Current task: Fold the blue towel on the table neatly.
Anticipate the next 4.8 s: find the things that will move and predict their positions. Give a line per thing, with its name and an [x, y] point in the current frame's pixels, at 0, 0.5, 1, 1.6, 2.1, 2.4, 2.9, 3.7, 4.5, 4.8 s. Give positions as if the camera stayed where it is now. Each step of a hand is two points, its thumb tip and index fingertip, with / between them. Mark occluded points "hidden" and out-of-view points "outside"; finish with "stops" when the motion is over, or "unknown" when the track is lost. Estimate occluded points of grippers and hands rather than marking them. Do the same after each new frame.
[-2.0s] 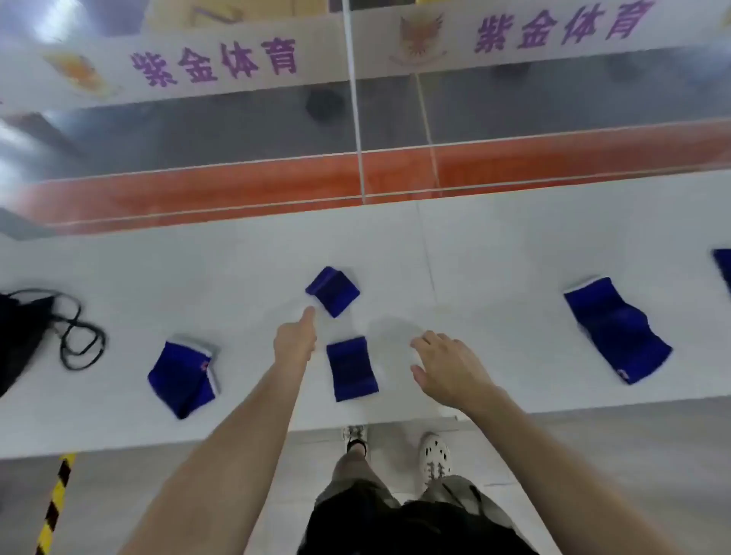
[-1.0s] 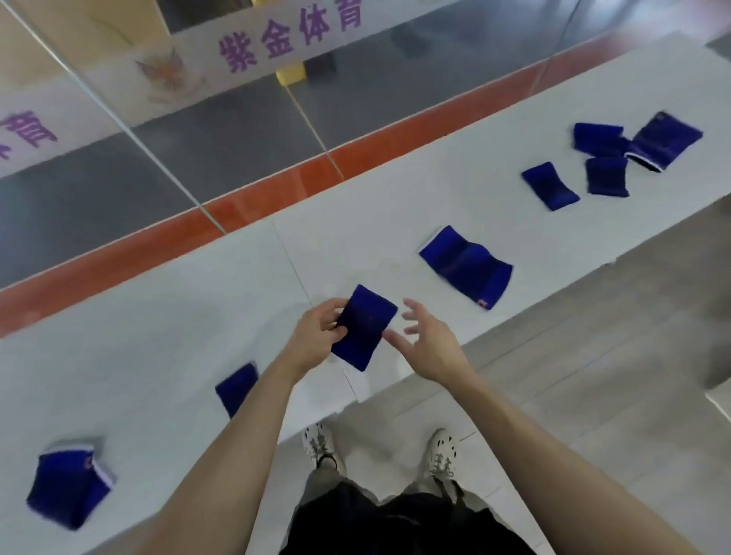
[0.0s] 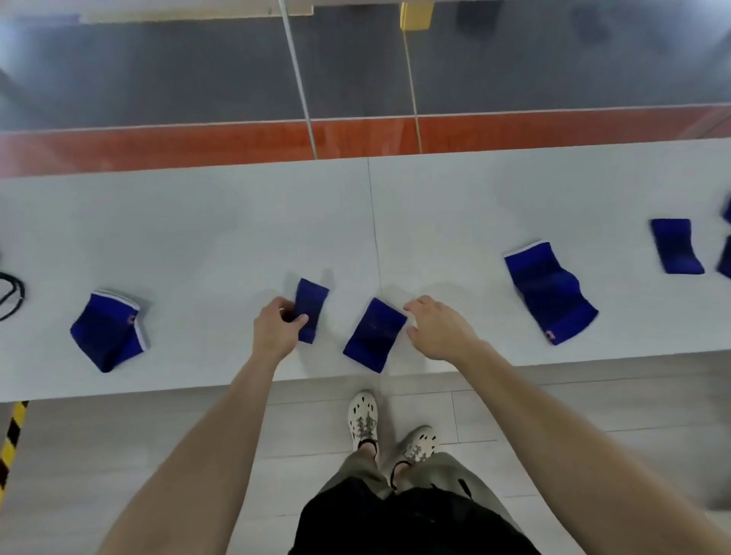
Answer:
small blue cloth band: [308, 310] [488, 259] [641, 245] [689, 228] [675, 233] [692, 221] outside outside outside [681, 219]
small blue cloth band: [725, 257] [725, 257] [725, 257] [713, 265] outside outside outside outside [702, 236] [647, 223]
left hand: [305, 318]/[295, 313] [496, 257]/[491, 250] [613, 245]/[633, 228] [678, 205]/[672, 208] [656, 231]/[657, 225] [677, 203]/[659, 202] [717, 210]/[730, 207] outside [710, 217]/[704, 213] [645, 214]/[642, 215]
right hand: [414, 324]/[409, 315] [555, 314]/[564, 305] [703, 293]/[704, 295] outside outside outside outside outside outside [690, 220]/[683, 213]

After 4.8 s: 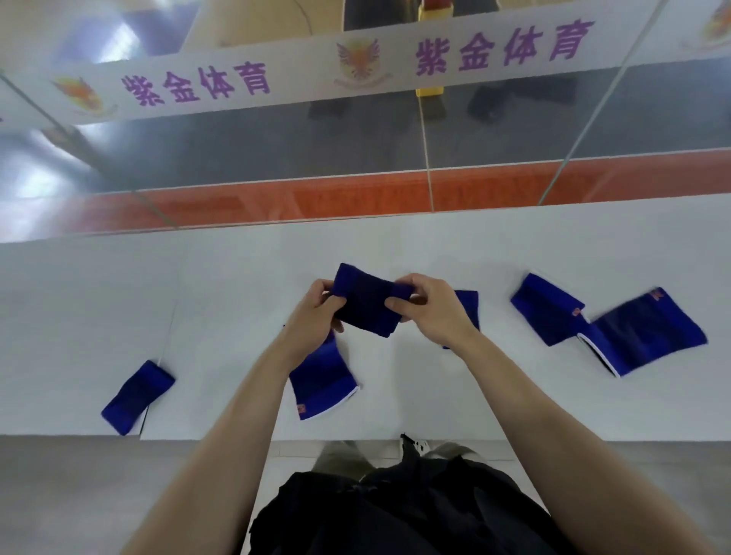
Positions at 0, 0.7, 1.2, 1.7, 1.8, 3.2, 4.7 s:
small blue cloth band: [369, 300] [172, 292] [137, 298] [138, 303] [137, 300] outside [39, 332]
small blue cloth band: [369, 300] [161, 292] [125, 297] [127, 302] [127, 299] outside [35, 332]
left hand: [340, 293]/[346, 293] [148, 283]/[157, 287] [122, 286]/[122, 288] [111, 295]/[139, 292] [108, 298]/[136, 293] outside [29, 332]/[38, 319]
right hand: [388, 299]/[391, 291] [186, 286]/[204, 275] [153, 290]/[170, 288] [161, 290]/[155, 282] [156, 284]/[157, 276] [1, 299]/[2, 296] [42, 355]/[49, 328]

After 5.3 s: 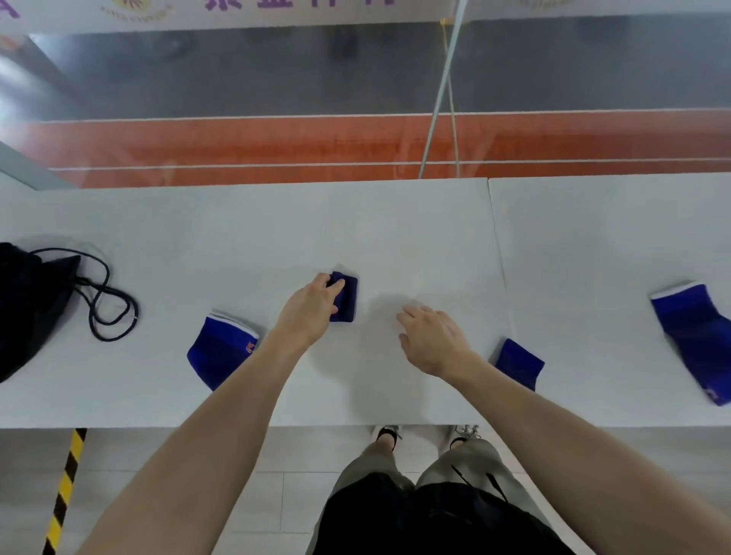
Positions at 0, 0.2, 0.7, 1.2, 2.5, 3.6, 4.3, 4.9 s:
small blue cloth band: [517, 366] [517, 366] [517, 366] [517, 366] [517, 366] [555, 323] outside outside
small blue cloth band: outside outside outside outside outside [717, 322] outside outside
left hand: [327, 305]/[338, 277] [344, 299]/[342, 278] [434, 296]/[431, 278] [659, 301]/[651, 285] [685, 328]/[665, 322] [560, 304]/[553, 303] outside outside
right hand: [405, 330]/[407, 328] [432, 325]/[432, 321] [533, 327]/[536, 313] outside outside [713, 297]/[693, 286] outside outside

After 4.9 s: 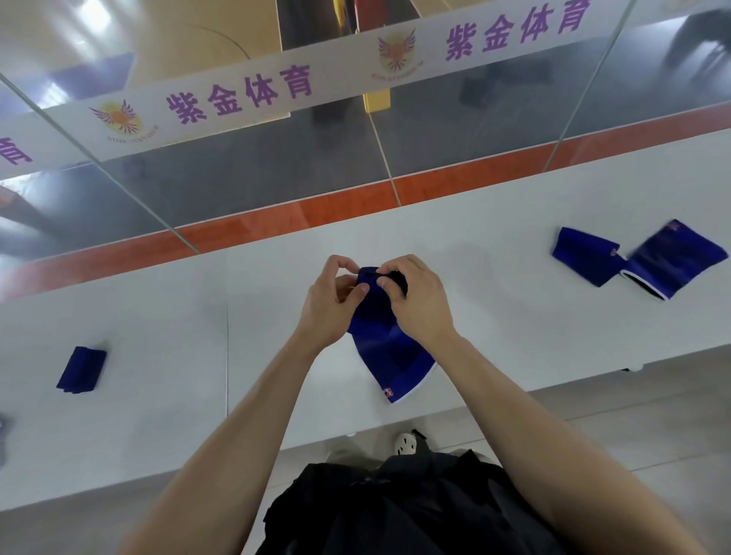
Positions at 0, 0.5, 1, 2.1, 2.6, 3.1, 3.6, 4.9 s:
small blue cloth band: [375, 298] [374, 289] [369, 301] [343, 305] [339, 312] [337, 310] [301, 317] [144, 369]
small blue cloth band: [375, 298] [373, 288] [367, 300] [340, 304] [337, 311] [335, 310] [299, 317] [140, 369]
left hand: [358, 281]/[356, 271] [350, 303]/[344, 298] [342, 295]/[338, 296] [318, 312]/[312, 296] [321, 313]/[315, 307] [337, 312]/[324, 303] [298, 322]/[283, 318] [139, 373]/[131, 363]
right hand: [389, 274]/[385, 270] [397, 271]/[398, 265] [391, 278]/[397, 277] [367, 295]/[373, 293] [356, 299]/[368, 301] [344, 302]/[350, 307] [321, 312]/[315, 316] [189, 393]/[202, 382]

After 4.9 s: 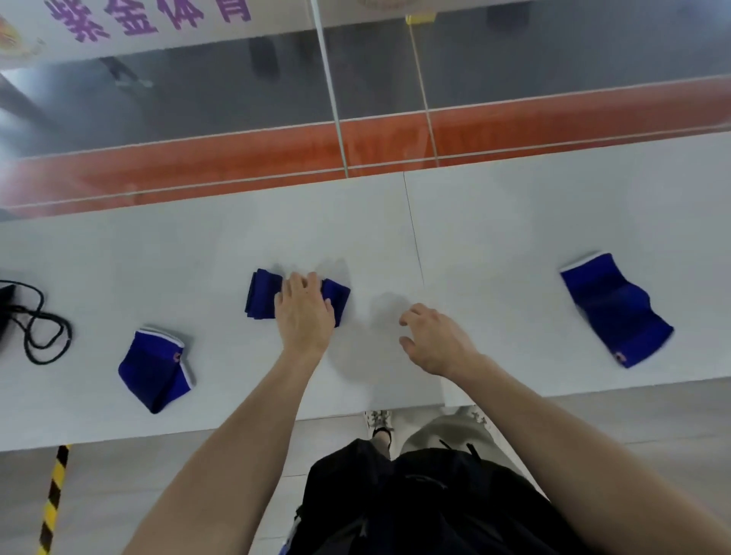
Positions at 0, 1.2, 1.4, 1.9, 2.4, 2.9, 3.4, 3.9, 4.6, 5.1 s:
small blue cloth band: [331, 301] [312, 287] stops
small blue cloth band: [331, 301] [312, 287] stops
blue sleeve with white trim: [155, 368] [154, 356] [172, 365] [288, 378] [554, 306] [714, 300] outside [641, 314] [620, 305] [611, 311]
blue sleeve with white trim: [617, 309] [617, 309] [617, 309] [617, 309] [617, 309] [617, 309] [617, 309] [617, 309] [607, 308] [600, 313]
left hand: [324, 304]/[315, 292] [192, 356]/[169, 361] [176, 357]/[175, 360] [282, 330]/[291, 333] [478, 325]/[491, 312] [618, 271]/[600, 249] [625, 237]/[620, 258] [581, 264]/[574, 263] [568, 259]/[562, 259] [558, 266]/[539, 262]
right hand: [405, 334]/[406, 322] [314, 361]/[316, 347] [323, 354]/[326, 341] [301, 334]/[301, 320] [573, 276]/[584, 295] outside outside [661, 371]/[662, 376] [658, 335]/[673, 337] [652, 348]/[662, 336]

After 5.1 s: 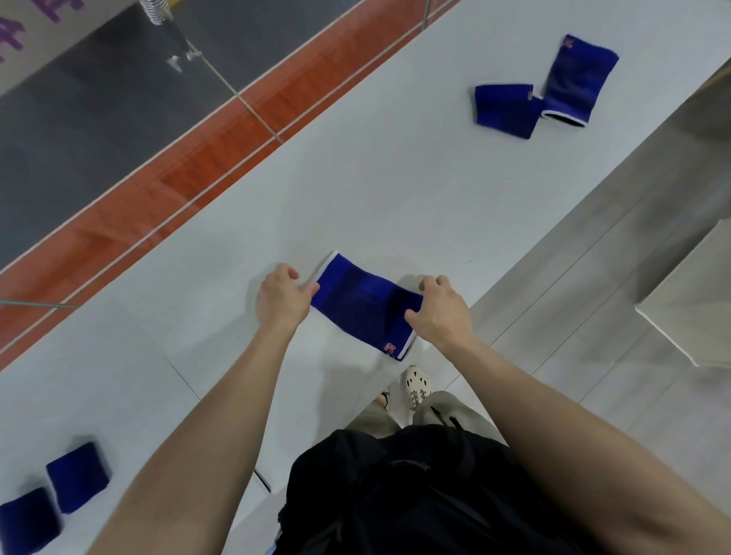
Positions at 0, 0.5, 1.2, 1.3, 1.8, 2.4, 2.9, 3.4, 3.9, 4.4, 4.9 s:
blue sleeve with white trim: [365, 304] [369, 308] [379, 332] [364, 337] [271, 382] [147, 474] [114, 472] [97, 465] [83, 477] [95, 473] hidden
blue sleeve with white trim: [365, 304] [367, 307] [370, 326] [356, 330] [274, 371] [160, 460] [123, 463] [102, 459] [86, 475] [95, 473] hidden
left hand: [311, 282]/[296, 286] [350, 324]/[341, 320] [332, 313]/[318, 282] [298, 315]/[266, 304] [241, 348]/[243, 337] [130, 437]/[130, 418] [144, 479]/[127, 455] [180, 455]/[149, 427] [164, 465]/[135, 438] [280, 342]/[272, 318] [464, 216]/[453, 201]
right hand: [415, 311]/[423, 290] [389, 298]/[385, 267] [367, 310]/[349, 298] [356, 307]/[343, 297] [278, 329]/[256, 309] [179, 404]/[168, 394] [172, 422]/[175, 394] [228, 417]/[229, 401] [232, 404]/[230, 387] [360, 305]/[358, 289] [566, 221]/[563, 211]

